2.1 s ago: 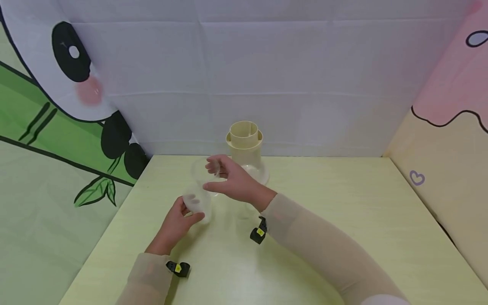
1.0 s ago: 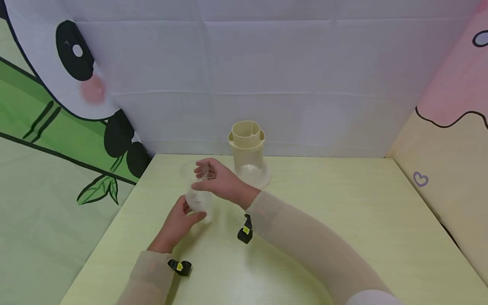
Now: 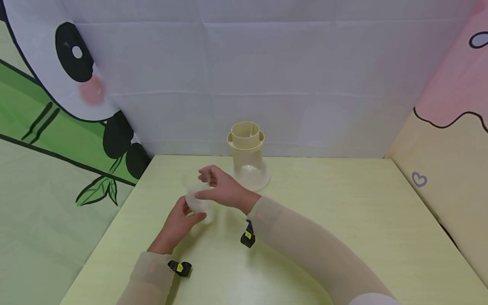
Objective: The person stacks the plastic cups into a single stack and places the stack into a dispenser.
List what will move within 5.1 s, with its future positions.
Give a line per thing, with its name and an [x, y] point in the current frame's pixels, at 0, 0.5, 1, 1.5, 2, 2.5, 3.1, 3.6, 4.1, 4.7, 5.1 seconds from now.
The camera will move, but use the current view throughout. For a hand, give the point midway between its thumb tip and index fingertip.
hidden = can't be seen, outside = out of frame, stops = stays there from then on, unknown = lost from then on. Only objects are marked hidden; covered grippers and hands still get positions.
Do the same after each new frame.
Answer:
clear plastic cup: [196, 188] [198, 199] hidden hidden hidden hidden hidden hidden hidden hidden hidden
right hand: [191, 182] [193, 187] [194, 186] [198, 184] [209, 176] [228, 167] [255, 167] [269, 171] [264, 177] [259, 183] [256, 189]

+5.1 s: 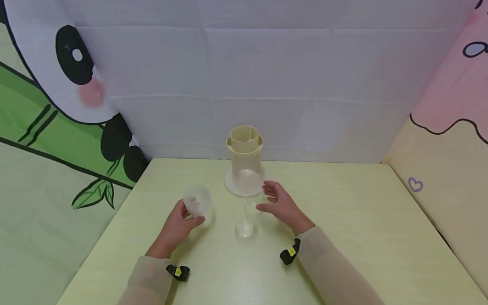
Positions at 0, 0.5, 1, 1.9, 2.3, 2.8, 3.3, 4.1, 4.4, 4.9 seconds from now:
clear plastic cup: [252, 200] [252, 198] [251, 198] [253, 194] [257, 192] [258, 188] [254, 181] [240, 181] [231, 182] [219, 183]
right hand: [254, 193] [249, 194] [246, 193] [248, 190] [251, 187] [252, 182] [247, 175] [231, 177] [223, 178] [212, 180]

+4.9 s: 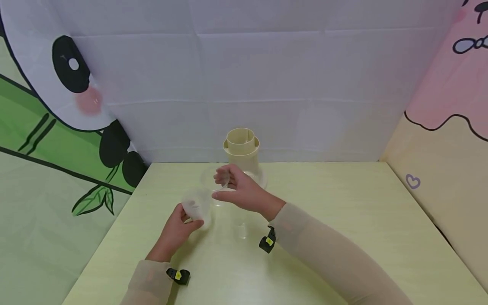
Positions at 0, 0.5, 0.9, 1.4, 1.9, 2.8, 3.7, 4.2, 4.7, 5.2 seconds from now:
clear plastic cup: [216, 185] [206, 183] [198, 182] [186, 181] [186, 183] [191, 188] [193, 194] hidden hidden hidden
right hand: [209, 182] [200, 179] [192, 179] [180, 178] [179, 180] [184, 183] [188, 187] [190, 186] [193, 185] [199, 182]

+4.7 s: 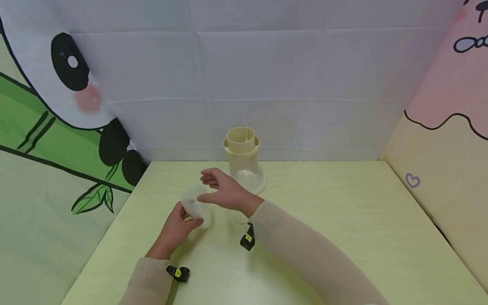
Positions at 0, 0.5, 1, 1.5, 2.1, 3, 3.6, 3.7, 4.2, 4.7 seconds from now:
clear plastic cup: hidden [243, 222] [243, 222] [243, 222] [243, 222] [243, 222] [243, 222] [243, 221] [242, 218] [243, 211]
right hand: [193, 184] [199, 181] [217, 180] [239, 183] [238, 194] [236, 208] [233, 217] [233, 216] [232, 211] [232, 202]

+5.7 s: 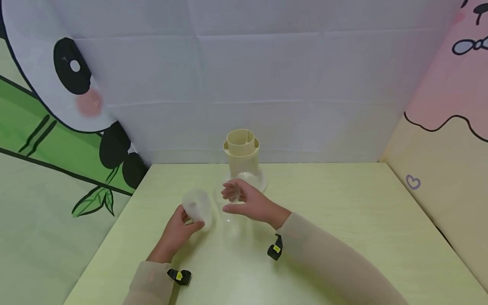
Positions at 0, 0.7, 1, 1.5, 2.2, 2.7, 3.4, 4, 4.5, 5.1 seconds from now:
clear plastic cup: [229, 203] [212, 190] [209, 185] [204, 183] [194, 185] [194, 187] [191, 191] [194, 197] [197, 205] hidden
right hand: [217, 196] [202, 185] [200, 180] [194, 178] [185, 181] [184, 182] [181, 185] [185, 190] [190, 194] [195, 195]

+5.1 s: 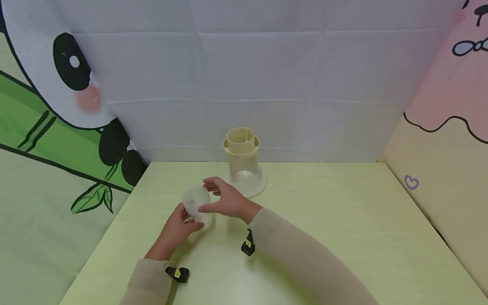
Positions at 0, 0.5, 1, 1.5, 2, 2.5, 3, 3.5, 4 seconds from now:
stack of translucent plastic cups: [197, 207] [197, 207] [197, 207] [197, 206] [196, 206] [196, 205] [200, 201] [207, 197] [219, 186]
left hand: [192, 210] [185, 209] [184, 207] [189, 209] [189, 207] [188, 207] [192, 205] [200, 203] [211, 192]
right hand: [195, 193] [202, 197] [205, 203] [202, 209] [199, 209] [196, 206] [201, 204] [208, 200] [219, 190]

